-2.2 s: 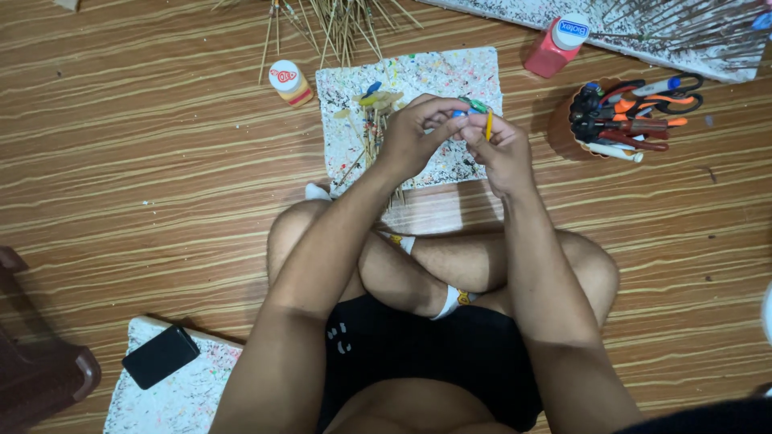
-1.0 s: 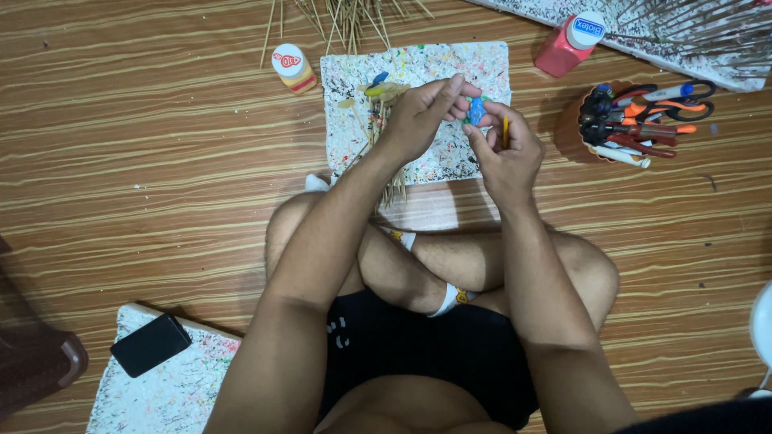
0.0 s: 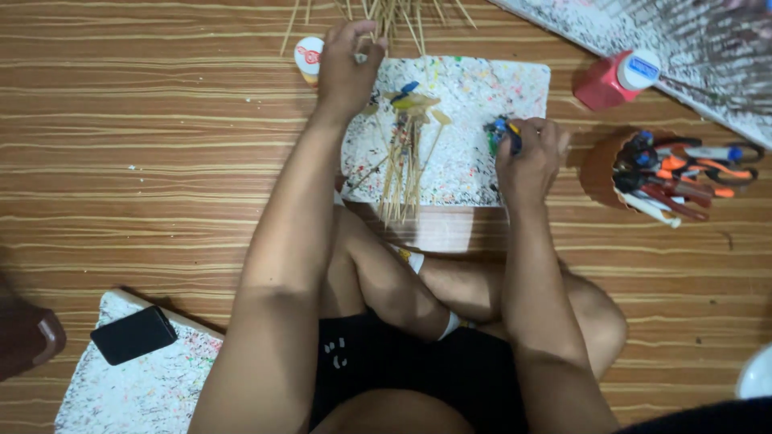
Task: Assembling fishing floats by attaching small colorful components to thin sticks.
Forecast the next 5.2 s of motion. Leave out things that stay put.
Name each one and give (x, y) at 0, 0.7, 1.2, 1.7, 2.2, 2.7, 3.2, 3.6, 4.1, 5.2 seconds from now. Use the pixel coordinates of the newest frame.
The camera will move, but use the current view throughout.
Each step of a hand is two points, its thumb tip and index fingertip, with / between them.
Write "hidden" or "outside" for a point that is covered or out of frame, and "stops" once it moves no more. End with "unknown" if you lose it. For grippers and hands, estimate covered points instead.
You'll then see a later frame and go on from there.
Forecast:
thin yellow tool: (514, 129) (503, 122) (487, 118) (483, 103) (490, 86) (502, 81) (502, 74) (504, 66) (516, 68) (513, 80)
small blue oval piece: (501, 127) (494, 116) (492, 99) hidden hidden hidden hidden hidden hidden hidden
bunch of sticks with dark and colored tips: (396, 17) (396, 17) outside outside outside outside outside outside outside (435, 41)
left hand: (384, 44)/(372, 27) (406, 4)/outside outside outside outside outside outside outside outside (388, 52)/(408, 27)
right hand: (511, 138)/(511, 124) (492, 122)/(497, 107) (473, 120)/(479, 101) (468, 112)/(470, 89) (468, 91)/(473, 76) (481, 84)/(483, 66) (482, 77)/(482, 62) (484, 70)/(484, 55) (495, 71)/(494, 55) (489, 85)/(491, 67)

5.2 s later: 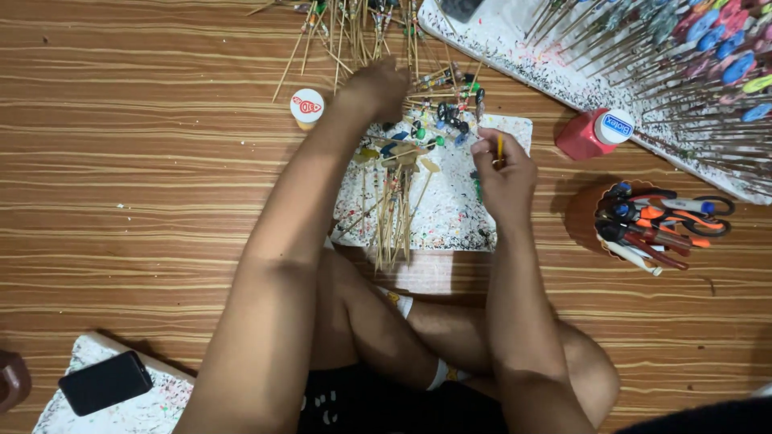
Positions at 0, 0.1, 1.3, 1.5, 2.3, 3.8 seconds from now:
thin yellow tool: (499, 146) (476, 152) (463, 130) (474, 130) (547, 225) (552, 242)
wooden stick with flat oval tip: hidden hidden (440, 113) (451, 114) (534, 224) (657, 244)
left hand: (380, 110)/(400, 87) (403, 125)/(412, 101) (423, 113)/(428, 102) (422, 112)/(427, 90) (523, 216)/(531, 193) (528, 231)/(544, 211)
right hand: (477, 148)/(479, 132) (458, 153)/(459, 137) (461, 130)/(467, 121) (474, 134)/(476, 115) (516, 221)/(523, 219) (538, 240)/(545, 234)

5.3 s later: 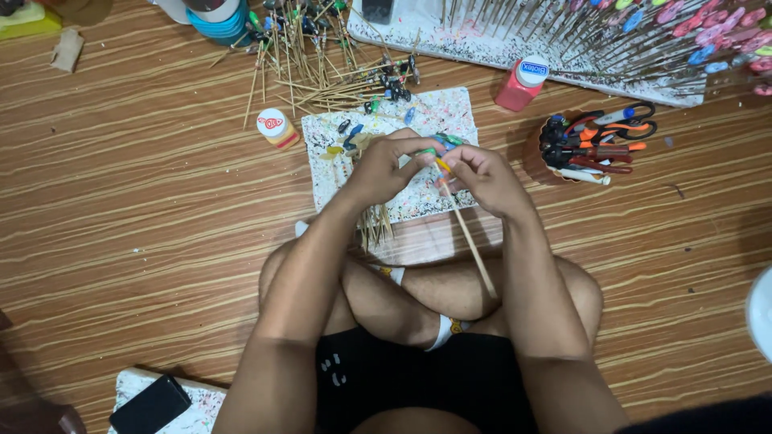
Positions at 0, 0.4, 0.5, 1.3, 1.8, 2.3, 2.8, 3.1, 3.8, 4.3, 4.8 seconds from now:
thin yellow tool: (444, 166) (453, 161) (453, 161) (466, 156) (475, 152) (463, 157) (451, 162) (453, 165) (474, 176) (467, 182) (459, 185)
wooden stick with flat oval tip: (466, 233) (512, 208) (514, 211) (499, 238) (456, 159) (504, 199) (486, 151) (458, 150) (453, 170) (447, 178) (439, 174)
small green oval piece: (429, 152) (439, 151) (439, 152) (442, 159) (435, 148) (439, 150) (443, 155) (448, 160) (461, 173) (458, 178) (454, 176)
left hand: (430, 158)/(441, 145) (439, 159)/(446, 145) (441, 158)/(446, 143) (450, 166)/(461, 138) (436, 154)/(437, 139) (441, 157)/(441, 140) (438, 151)/(441, 144) (441, 149)/(437, 146) (448, 181)/(457, 136) (458, 191)/(460, 164) (454, 190)/(457, 167)
right hand: (452, 160)/(439, 163) (443, 166)/(448, 161) (445, 164)/(452, 157) (451, 158)/(454, 149) (450, 160)/(450, 139) (432, 160)/(437, 144) (433, 158)/(442, 162) (435, 158)/(445, 167) (479, 159)/(448, 153) (476, 160)/(467, 173) (462, 177)/(461, 170)

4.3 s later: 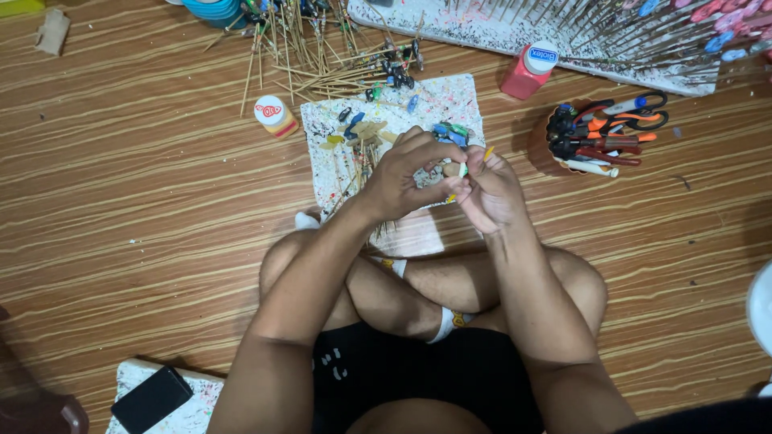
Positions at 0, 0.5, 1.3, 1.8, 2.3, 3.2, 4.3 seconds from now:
thin yellow tool: (470, 175) (462, 177) (487, 157) (477, 162) (476, 141) (455, 177) hidden
wooden stick with flat oval tip: (450, 170) (442, 167) (344, 163) (355, 167) hidden hidden hidden
small green oval piece: (462, 170) (457, 169) (490, 135) (478, 139) (452, 131) (458, 134) (456, 148)
left hand: (462, 185)/(465, 157) (458, 183)/(461, 160) (340, 86)/(343, 88) (348, 123)/(353, 126) (448, 136)/(441, 128) (447, 137)/(450, 126) (448, 146)/(451, 140)
right hand: (481, 152)/(471, 165) (466, 169)/(464, 162) (498, 142)/(489, 133) (483, 142)/(478, 138) (453, 137)/(455, 129) (466, 138)/(460, 141) (441, 156)/(443, 127)

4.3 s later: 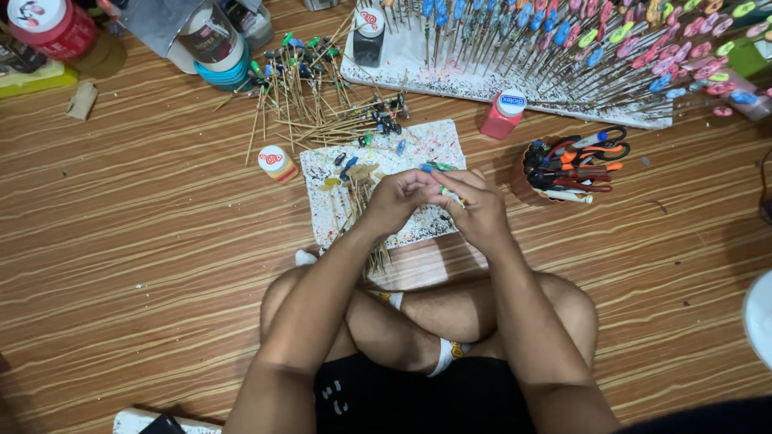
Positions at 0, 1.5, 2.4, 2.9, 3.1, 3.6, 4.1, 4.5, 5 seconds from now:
right hand: (431, 198)/(431, 173) (441, 191)/(447, 175) (459, 190)/(458, 187) (465, 186)/(464, 187) (458, 191)/(459, 183) (463, 187)/(462, 184) (464, 188)/(461, 177) (446, 193)/(456, 172) (453, 188)/(453, 179)

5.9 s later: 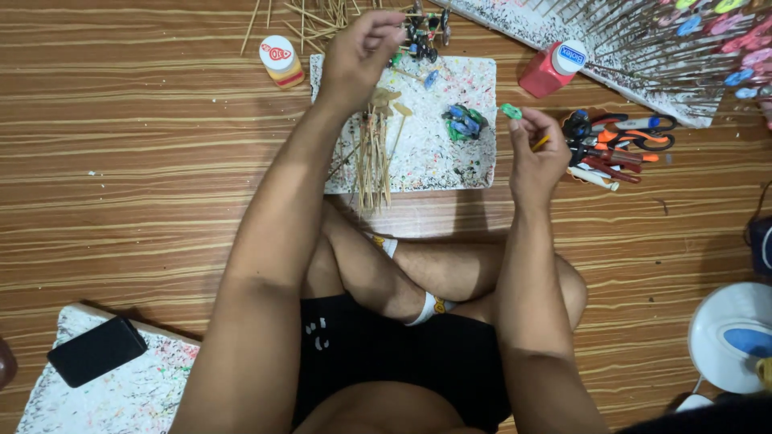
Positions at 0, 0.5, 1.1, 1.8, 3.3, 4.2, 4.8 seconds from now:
thin yellow tool: (540, 142) (516, 131) (497, 124) (517, 126) (522, 142) (508, 148) (490, 148)
small green oval piece: (511, 112) (487, 114) (477, 114) hidden hidden hidden hidden
stick with light blue oval tip: (431, 80) (431, 80) (431, 80) (478, 49) (569, 95) (562, 153) (544, 157)
left hand: (401, 38)/(401, 20) (414, 88)/(416, 76) (433, 115)/(439, 86) (470, 70)/(471, 63) (507, 139)/(511, 114) (486, 137)/(499, 120) (476, 139)/(489, 125)
right hand: (514, 123)/(523, 111) (489, 123)/(497, 113) (473, 125)/(482, 115) (487, 116)/(501, 102) (516, 133)/(520, 129) (491, 152)/(498, 131) (493, 153)/(490, 152)

